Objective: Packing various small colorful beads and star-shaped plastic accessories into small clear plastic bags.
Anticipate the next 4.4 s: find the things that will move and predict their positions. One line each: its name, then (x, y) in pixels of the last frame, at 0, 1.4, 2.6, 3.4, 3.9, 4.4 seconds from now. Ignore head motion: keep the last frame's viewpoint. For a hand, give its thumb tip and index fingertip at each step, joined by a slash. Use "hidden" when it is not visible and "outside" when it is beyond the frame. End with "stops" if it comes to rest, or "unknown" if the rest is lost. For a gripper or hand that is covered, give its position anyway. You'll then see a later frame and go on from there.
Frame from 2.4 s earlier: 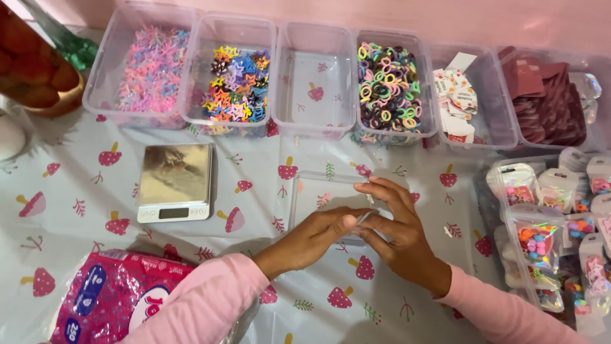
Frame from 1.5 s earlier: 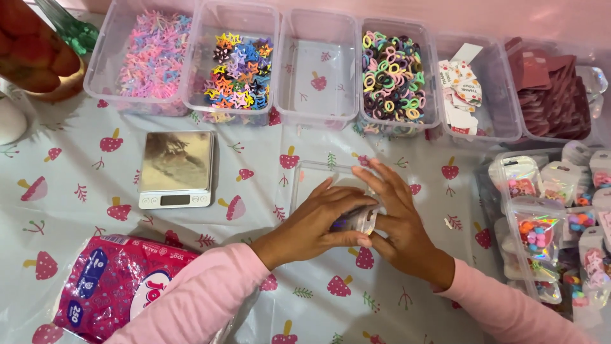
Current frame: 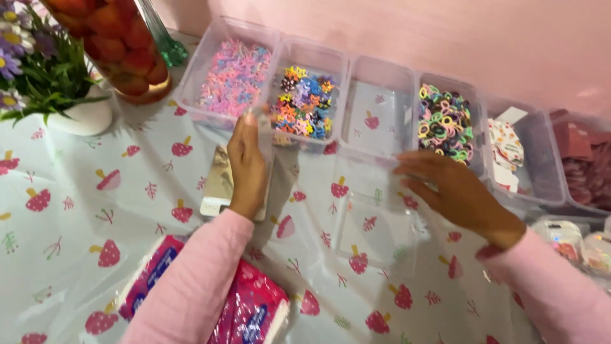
small clear holographic pouch: (264, 136) (262, 122) (385, 179) (273, 125) (272, 123) (349, 161)
left hand: (249, 119)/(269, 106) (254, 118)/(269, 100) (373, 161)/(390, 157) (252, 107)/(277, 95) (254, 110)/(275, 98) (341, 147)/(362, 146)
right hand: (407, 182)/(395, 171) (317, 110)/(303, 101) (414, 225)/(404, 218) (381, 234)/(370, 226) (338, 105)/(326, 85) (378, 232)/(363, 222)

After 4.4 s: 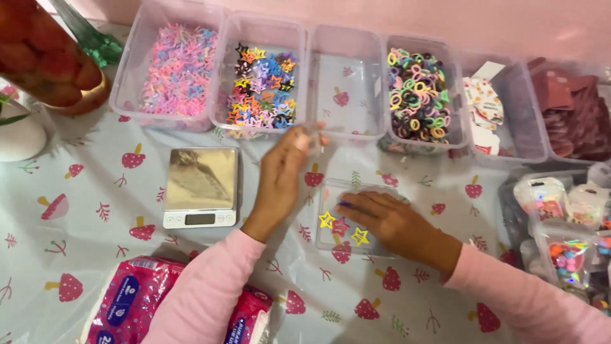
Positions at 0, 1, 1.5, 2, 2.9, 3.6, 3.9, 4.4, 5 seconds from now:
small clear holographic pouch: (311, 151) (390, 197) (341, 175) (395, 202) (336, 158) (349, 174) (356, 177) (357, 181) (358, 183)
purple star clip: (344, 204) (399, 197) (336, 192) hidden hidden (336, 192) (340, 195) (344, 200) (345, 202)
yellow star clip: (360, 235) (360, 235) (363, 244) (398, 196) (329, 170) (342, 184) (345, 189) (349, 193) (349, 196)
yellow star clip: (327, 220) (327, 220) (327, 220) (327, 220) (327, 220) (361, 224) (372, 222) (365, 218) (361, 228)
left hand: (299, 138)/(323, 132) (384, 186)/(403, 184) (332, 147)/(358, 140) (384, 192)/(407, 190) (324, 138)/(357, 151) (343, 154)/(369, 163) (351, 157)/(375, 173) (349, 155)/(376, 176) (349, 159)/(376, 178)
right hand: (357, 218)/(339, 210) (409, 205)/(414, 190) (365, 246)/(362, 234) (410, 197)/(414, 193) (354, 245)/(334, 227) (370, 228)/(359, 221) (375, 228)/(368, 215) (373, 228)/(365, 221) (370, 232)/(359, 223)

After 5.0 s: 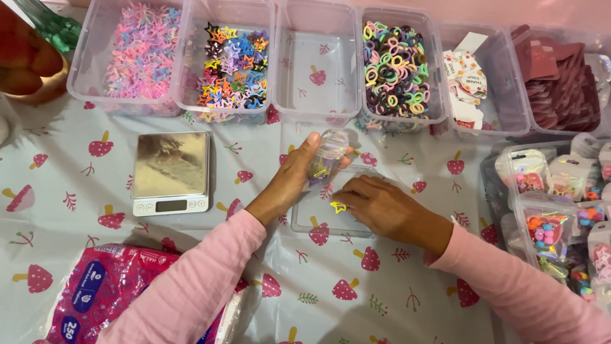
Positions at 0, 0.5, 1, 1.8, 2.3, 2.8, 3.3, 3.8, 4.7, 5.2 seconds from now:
small clear holographic pouch: (327, 158) (325, 161) (342, 192) (343, 205) (354, 185) (316, 156) (341, 169) (343, 185) (351, 174) (332, 170)
purple star clip: (319, 180) (317, 181) (330, 212) (333, 220) (339, 208) (315, 178) (326, 190) hidden hidden (329, 191)
yellow star clip: (321, 172) (320, 172) (328, 207) (337, 217) (343, 198) (312, 167) (329, 180) (334, 195) (340, 190) (331, 182)
yellow star clip: (338, 205) (347, 217) (362, 175) (354, 186) (368, 163) (314, 161) (332, 177) (336, 193) (338, 188) (328, 180)
pink star clip: (358, 213) (358, 213) (358, 213) (358, 213) (358, 213) (361, 213) (363, 172) (347, 187) hidden hidden
left hand: (314, 132)/(348, 152) (314, 133)/(348, 156) (343, 154)/(369, 187) (348, 162)/(378, 183) (349, 160)/(371, 185) (302, 125)/(340, 137) (335, 146)/(361, 152) (344, 158)/(371, 172) (342, 164)/(368, 183) (310, 145)/(352, 162)
right hand: (345, 209)/(335, 201) (349, 217)/(343, 214) (374, 174)/(364, 178) (364, 179)/(349, 175) (380, 159)/(374, 151) (358, 202)/(358, 192) (371, 174)/(368, 172) (362, 180)/(347, 172) (357, 184)/(355, 177) (415, 126)/(414, 112)

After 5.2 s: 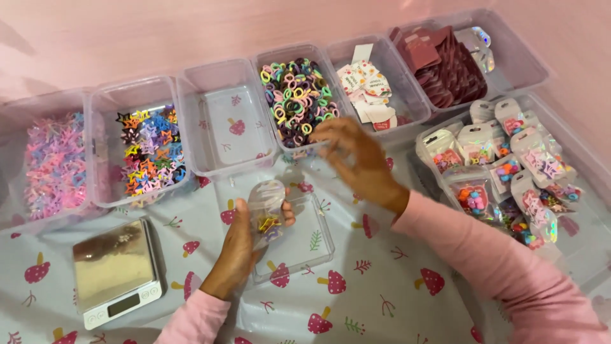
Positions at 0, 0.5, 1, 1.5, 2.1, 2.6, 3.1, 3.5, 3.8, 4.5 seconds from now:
small clear holographic pouch: (267, 212) (275, 208) (338, 162) (330, 161) (295, 212) (308, 225) (299, 224) (297, 221) (294, 218) (283, 206)
purple star clip: (271, 233) (285, 222) (310, 199) (332, 177) (290, 246) (297, 254) hidden hidden hidden (272, 235)
yellow star clip: (266, 226) (281, 215) (342, 162) (330, 170) (287, 236) (293, 245) (284, 238) (279, 234) hidden hidden
yellow star clip: (268, 222) (282, 211) (344, 159) (331, 167) (288, 233) (294, 242) (287, 235) (281, 231) hidden hidden
red thank-you label: hidden hidden (367, 109) (359, 100) (320, 177) (313, 188) (302, 208) (298, 214) (294, 220) (281, 215)
left hand: (235, 198)/(286, 196) (262, 187)/(298, 185) (333, 127)/(360, 137) (320, 129)/(348, 141) (264, 197)/(311, 202) (276, 214)/(322, 221) (282, 211)/(311, 207) (275, 205)/(307, 210) (272, 202)/(305, 209) (243, 197)/(294, 204)
right hand: (321, 150)/(313, 140) (371, 116)/(372, 103) (370, 122)/(368, 105) (351, 81)/(343, 91) (316, 166)/(301, 155) (311, 185)/(304, 193) (299, 204)/(292, 207) (297, 209)/(286, 212) (291, 225)/(273, 210) (298, 198)/(287, 172)

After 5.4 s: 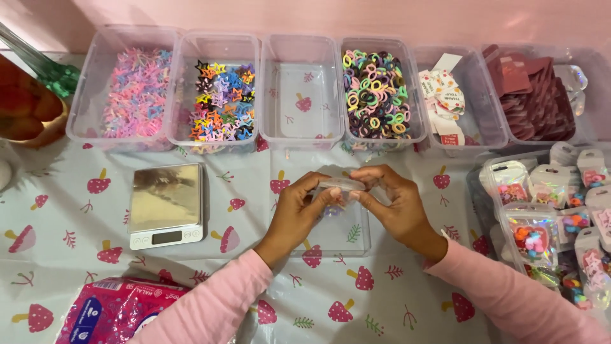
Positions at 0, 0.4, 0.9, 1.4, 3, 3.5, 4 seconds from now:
small clear holographic pouch: (339, 194) (341, 201) (341, 204) (350, 190) (600, 213) stops
small clear holographic pouch: hidden hidden hidden hidden hidden (554, 109) (559, 125)
red thank-you label: (336, 200) (341, 202) (340, 205) (348, 193) (593, 217) stops
left hand: (340, 189)/(343, 188) (346, 196)/(345, 190) (345, 198)/(346, 191) (314, 176)/(325, 162) (296, 189)/(296, 185) unknown
right hand: (353, 192)/(353, 171) (351, 196)/(351, 172) (350, 198)/(349, 173) (366, 181)/(363, 163) outside (539, 123)/(546, 115) (546, 128)/(568, 107)

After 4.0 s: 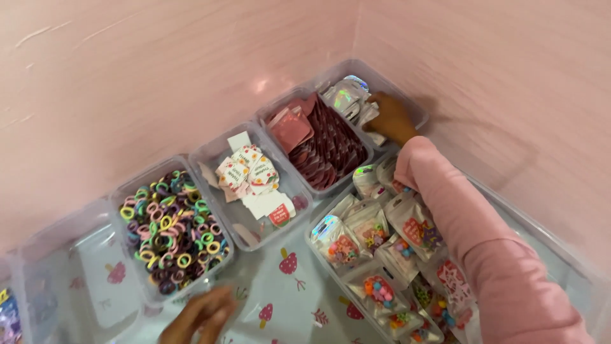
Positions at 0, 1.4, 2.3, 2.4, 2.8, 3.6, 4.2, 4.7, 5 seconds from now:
small clear holographic pouch: (370, 120) outside outside outside outside outside outside outside outside
left hand: (227, 311)/(232, 286) outside outside outside outside outside outside outside outside
right hand: (362, 129)/(367, 102) outside outside outside outside outside outside outside outside

